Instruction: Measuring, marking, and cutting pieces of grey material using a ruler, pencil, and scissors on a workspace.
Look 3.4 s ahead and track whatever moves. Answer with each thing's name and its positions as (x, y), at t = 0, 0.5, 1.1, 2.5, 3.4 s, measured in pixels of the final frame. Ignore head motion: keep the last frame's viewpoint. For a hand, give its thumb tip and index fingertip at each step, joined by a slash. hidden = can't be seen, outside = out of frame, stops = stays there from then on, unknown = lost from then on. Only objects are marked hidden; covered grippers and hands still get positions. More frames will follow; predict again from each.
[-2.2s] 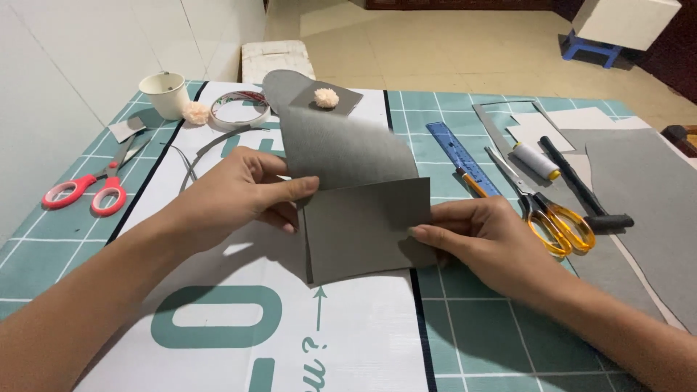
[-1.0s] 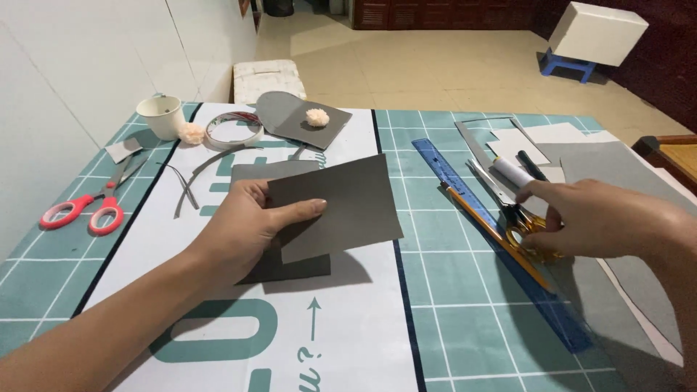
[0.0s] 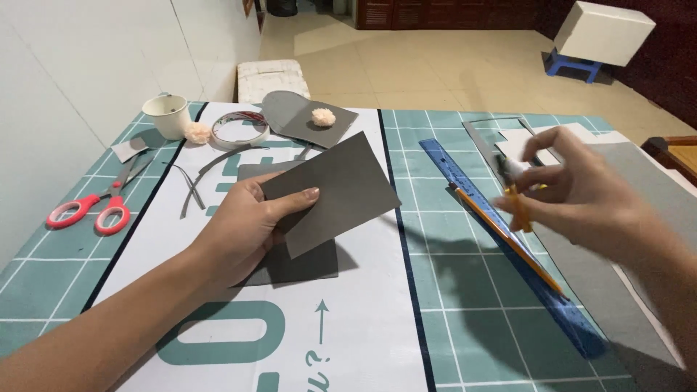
small dark grey rectangular card: (331, 195) (335, 189) (341, 197) (350, 206) (366, 223)
orange-handled scissors: (513, 194) (431, 214) (426, 218) (431, 231) (444, 247)
left hand: (319, 190)/(324, 184) (317, 187)/(323, 186) (325, 196)/(333, 195) (331, 204)/(341, 204) (349, 222)/(354, 220)
right hand: (515, 210)/(518, 170) (445, 235)/(418, 195) (437, 234)/(415, 195) (443, 248)/(419, 205) (454, 260)/(434, 214)

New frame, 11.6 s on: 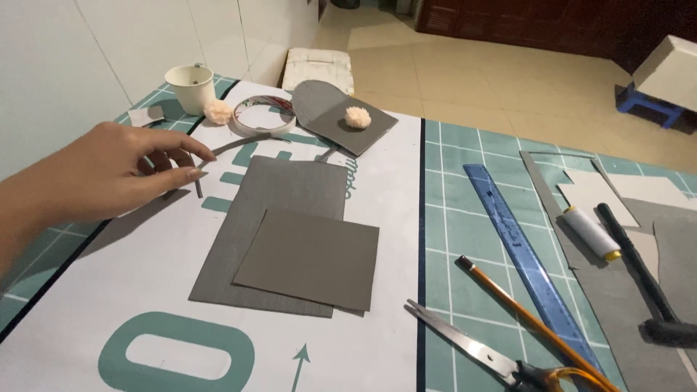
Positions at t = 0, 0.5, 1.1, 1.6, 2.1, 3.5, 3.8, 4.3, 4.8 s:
small dark grey rectangular card: (309, 259) (309, 259) (336, 264) (368, 337) (358, 330) (328, 360) (338, 359) stops
larger grey rectangular sheet: (277, 229) (277, 229) (299, 239) (338, 297) stops
thin grey offcut sliver: (187, 174) hidden hidden (171, 147) stops
left hand: (196, 173)/(214, 166) (239, 178)/(252, 162) (287, 195)/(275, 166) (325, 234)/(324, 194) (328, 301)/(297, 300) (294, 361)/(311, 310) outside outside/(307, 388) outside/(309, 365)

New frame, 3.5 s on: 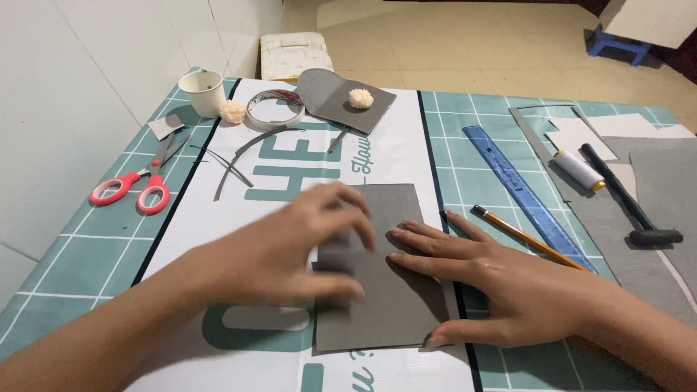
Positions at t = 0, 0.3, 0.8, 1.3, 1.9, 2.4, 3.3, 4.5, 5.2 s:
small dark grey rectangular card: (381, 304) (389, 302) (388, 303) (387, 303) (386, 301) (389, 300) (386, 306) (327, 141) (358, 237)
larger grey rectangular sheet: (376, 257) (376, 257) (376, 257) (376, 257) (376, 257) (376, 257) (376, 257) (376, 266) (480, 148)
left hand: (362, 303)/(364, 265) (366, 355)/(361, 336) (357, 355)/(375, 322) (343, 347)/(370, 307) (325, 338)/(361, 292) (351, 363)/(354, 303) (351, 249)/(365, 182) (293, 154)/(288, 145) (331, 279)/(354, 240)
right hand: (428, 344)/(384, 252) (432, 339)/(384, 254) (439, 342)/(384, 273) (442, 347)/(386, 279) (442, 344)/(386, 276) (443, 346)/(390, 252) (450, 345)/(415, 258) (408, 224)/(408, 204) outside

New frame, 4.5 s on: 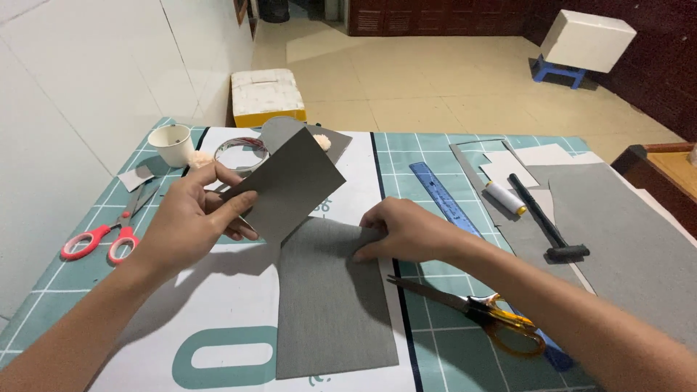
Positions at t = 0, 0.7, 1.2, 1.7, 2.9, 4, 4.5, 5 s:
small dark grey rectangular card: (283, 186) (315, 269) (315, 271) (315, 271) (311, 271) (270, 195) (257, 174) (326, 228)
larger grey rectangular sheet: (335, 294) (410, 183) stops
translucent whitish sheet: (579, 274) (579, 274) (626, 277) (623, 276) hidden (444, 238) (399, 223) (367, 324)
left hand: (253, 200)/(249, 191) (290, 311)/(313, 272) (298, 281)/(316, 244) (300, 281)/(319, 243) (302, 289)/(309, 230) (251, 193)/(253, 187) (233, 177)/(233, 170) (257, 238)/(296, 211)
right hand: (362, 253)/(362, 235) (614, 174)/(613, 177) (682, 214)/(689, 228) (671, 212)/(673, 215) unknown

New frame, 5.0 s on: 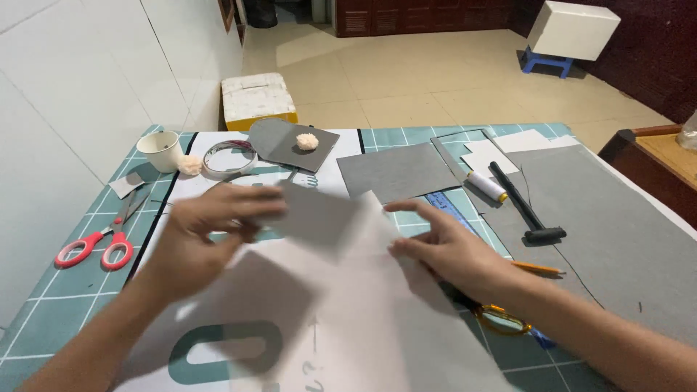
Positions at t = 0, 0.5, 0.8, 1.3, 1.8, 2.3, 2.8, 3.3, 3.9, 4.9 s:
small dark grey rectangular card: (310, 220) (343, 294) (350, 294) (353, 293) (349, 289) (346, 290) (347, 290) (345, 291) (346, 288) (343, 274)
translucent whitish sheet: (354, 310) (295, 333) (294, 334) (298, 326) (298, 332) (294, 333) (296, 336) (296, 331) (301, 333) (313, 324)
left hand: (243, 233)/(280, 205) (288, 267)/(323, 288) (321, 249)/(340, 191) (345, 247)/(311, 264) (340, 240)/(332, 262) (337, 239)/(335, 259) (336, 243)/(333, 257) (329, 252)/(336, 257) (326, 247)/(337, 250) (326, 238)/(305, 258)
right hand: (394, 242)/(384, 212) (375, 264)/(372, 236) (373, 281)/(357, 272) (365, 293)/(361, 297) (372, 283)/(385, 315) (371, 298)/(373, 315) (376, 298)/(383, 318) (378, 293)/(367, 309) (381, 291)/(394, 316) (385, 284)/(394, 309)

